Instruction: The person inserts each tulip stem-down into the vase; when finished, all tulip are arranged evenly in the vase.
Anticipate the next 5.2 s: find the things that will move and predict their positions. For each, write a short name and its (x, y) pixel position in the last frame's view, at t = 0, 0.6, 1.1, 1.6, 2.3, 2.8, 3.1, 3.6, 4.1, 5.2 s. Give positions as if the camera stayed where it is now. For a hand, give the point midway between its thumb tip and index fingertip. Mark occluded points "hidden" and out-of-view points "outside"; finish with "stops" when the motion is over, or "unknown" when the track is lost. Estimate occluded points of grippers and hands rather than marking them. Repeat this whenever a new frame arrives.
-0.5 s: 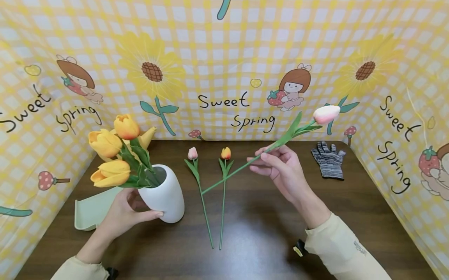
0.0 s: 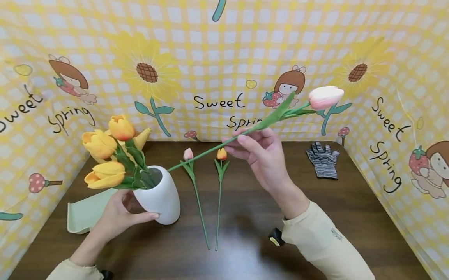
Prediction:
pink tulip: (261, 126) (225, 124) (215, 121) (213, 121) (174, 128) (160, 131) (157, 136) (146, 157) (155, 156) (155, 156)
right hand: (232, 135) (191, 138) (188, 138) (188, 136) (162, 147) (153, 147) (149, 150) (149, 148) (174, 147) (214, 184)

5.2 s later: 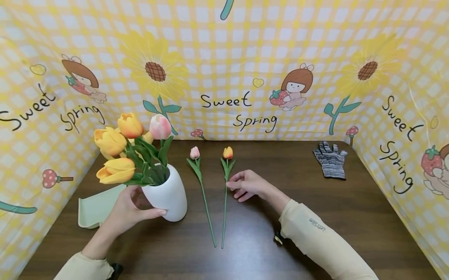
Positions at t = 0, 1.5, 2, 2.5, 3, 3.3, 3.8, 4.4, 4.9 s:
orange-yellow tulip: (227, 184) (227, 183) (228, 183) (232, 183) (237, 173) (241, 166) (262, 141) (275, 126) (256, 123)
right hand: (220, 183) (219, 188) (219, 187) (223, 184) (229, 175) (233, 170) (246, 151) (248, 137) (230, 134)

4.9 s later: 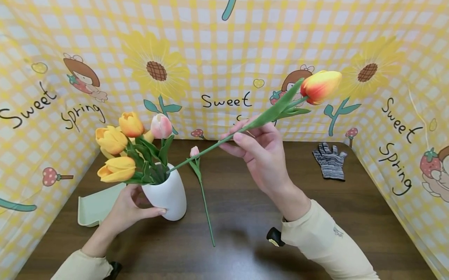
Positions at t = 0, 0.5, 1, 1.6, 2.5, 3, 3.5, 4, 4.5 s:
orange-yellow tulip: (257, 123) (242, 128) (234, 128) (224, 128) (173, 148) stops
right hand: (231, 134) (212, 139) (204, 139) (196, 140) (172, 150) (179, 151) (184, 168) (192, 183) (192, 190)

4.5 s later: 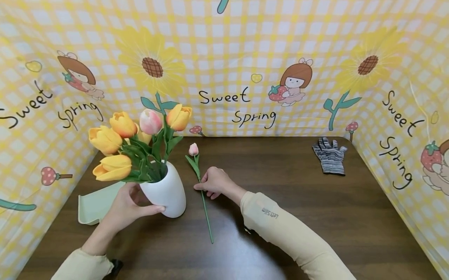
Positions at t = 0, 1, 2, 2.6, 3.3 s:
pink tulip: (201, 182) (199, 181) (219, 162) (233, 138) (244, 112)
right hand: (192, 187) (193, 186) (211, 162) (224, 146) (220, 126)

